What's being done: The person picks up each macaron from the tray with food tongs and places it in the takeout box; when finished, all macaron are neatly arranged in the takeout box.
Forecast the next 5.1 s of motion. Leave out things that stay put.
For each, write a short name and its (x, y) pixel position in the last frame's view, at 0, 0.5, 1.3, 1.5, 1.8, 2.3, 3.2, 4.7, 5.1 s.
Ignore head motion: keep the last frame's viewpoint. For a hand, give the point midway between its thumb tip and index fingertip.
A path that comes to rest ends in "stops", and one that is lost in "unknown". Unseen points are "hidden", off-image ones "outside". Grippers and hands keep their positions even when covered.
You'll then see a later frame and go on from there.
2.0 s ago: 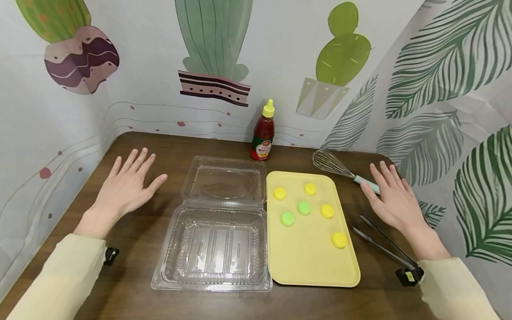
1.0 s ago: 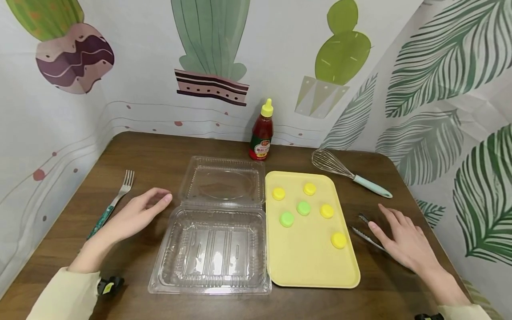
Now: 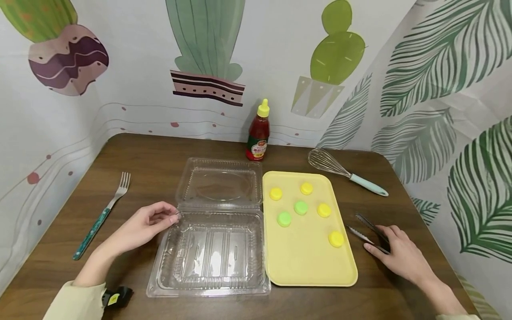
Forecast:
metal food tongs: (378, 238) (378, 238) (376, 225) (375, 222) (373, 217) (367, 211) (354, 215) (352, 212) (347, 205)
yellow macaron: (323, 210) (323, 210) (323, 210) (323, 210) (323, 210) (323, 210) (323, 210) (323, 205) (315, 200)
right hand: (373, 237) (373, 236) (375, 222) (374, 218) (373, 214) (367, 212) (352, 222) (350, 217) (344, 208)

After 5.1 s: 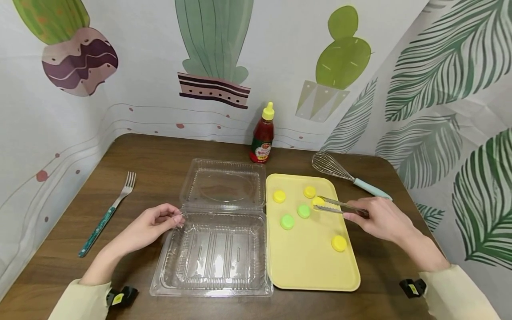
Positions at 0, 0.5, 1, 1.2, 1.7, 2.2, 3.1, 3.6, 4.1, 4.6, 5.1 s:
metal food tongs: (350, 209) (336, 201) (315, 201) (305, 201) (274, 207) (249, 219) (226, 228) (225, 230) (224, 230) (226, 229) (234, 224)
yellow macaron: (318, 203) (304, 197) (281, 200) (271, 201) (242, 211) (221, 222) (200, 234) stops
right hand: (347, 212) (334, 206) (313, 207) (304, 206) (272, 211) (250, 220) (231, 233) (229, 234) (229, 236) (229, 231) (236, 225)

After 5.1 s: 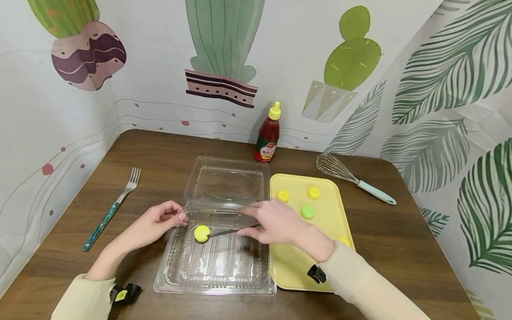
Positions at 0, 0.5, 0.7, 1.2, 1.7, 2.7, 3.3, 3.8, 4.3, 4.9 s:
metal food tongs: (238, 223) (258, 213) (272, 209) (301, 207) (319, 212) (363, 238) (373, 253) (371, 257) stops
right hand: (241, 224) (262, 215) (273, 213) (296, 214) (321, 217) (362, 245) (374, 261) (373, 266) stops

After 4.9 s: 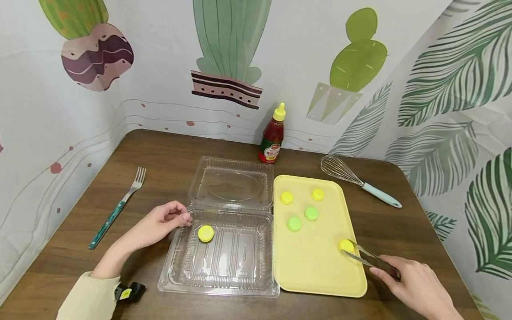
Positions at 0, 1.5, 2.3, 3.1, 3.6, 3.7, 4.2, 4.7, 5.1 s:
metal food tongs: (375, 261) (361, 237) (338, 225) (311, 218) (295, 219) (289, 220) (272, 225) (256, 233) (243, 240)
yellow macaron: (346, 246) (328, 225) (306, 216) (278, 214) (262, 218) (258, 220) (241, 227) (226, 236) (213, 246)
right hand: (379, 272) (361, 243) (339, 231) (312, 223) (297, 224) (292, 225) (274, 230) (257, 236) (245, 242)

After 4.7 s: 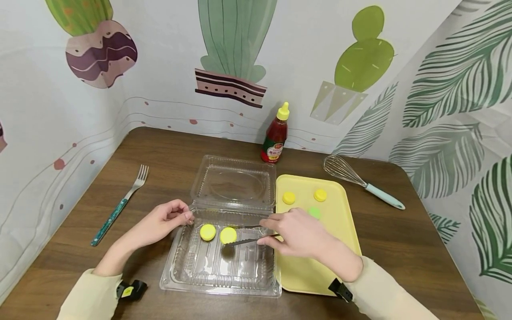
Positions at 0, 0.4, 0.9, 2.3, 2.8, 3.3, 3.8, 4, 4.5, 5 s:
metal food tongs: (258, 233) (245, 239) (237, 245) (230, 252) (230, 251) (239, 243) (252, 233) (259, 230) (286, 221) (311, 218)
yellow macaron: (228, 236) (215, 245) (208, 253) (201, 261) stops
right hand: (260, 236) (247, 242) (241, 250) (232, 253) (232, 253) (240, 245) (253, 234) (259, 231) (286, 225) (310, 224)

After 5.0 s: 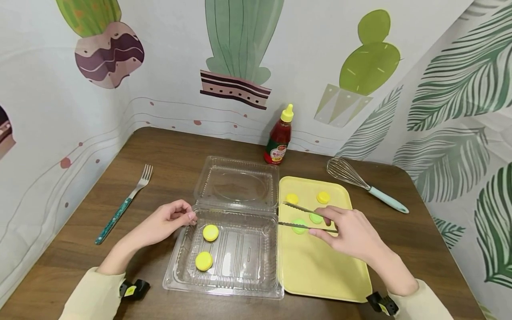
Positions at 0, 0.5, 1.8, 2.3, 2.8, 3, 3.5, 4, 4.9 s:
metal food tongs: (314, 220) (323, 226) (327, 230) (327, 230) (329, 228) (330, 227) (331, 220) (324, 215) (298, 215)
green macaron: (299, 226) (299, 226) (299, 225) (299, 224) (301, 222) (301, 221) (300, 215) (293, 211) (266, 215)
right hand: (313, 226) (324, 229) (330, 239) (330, 239) (332, 237) (333, 236) (333, 229) (323, 220) (299, 220)

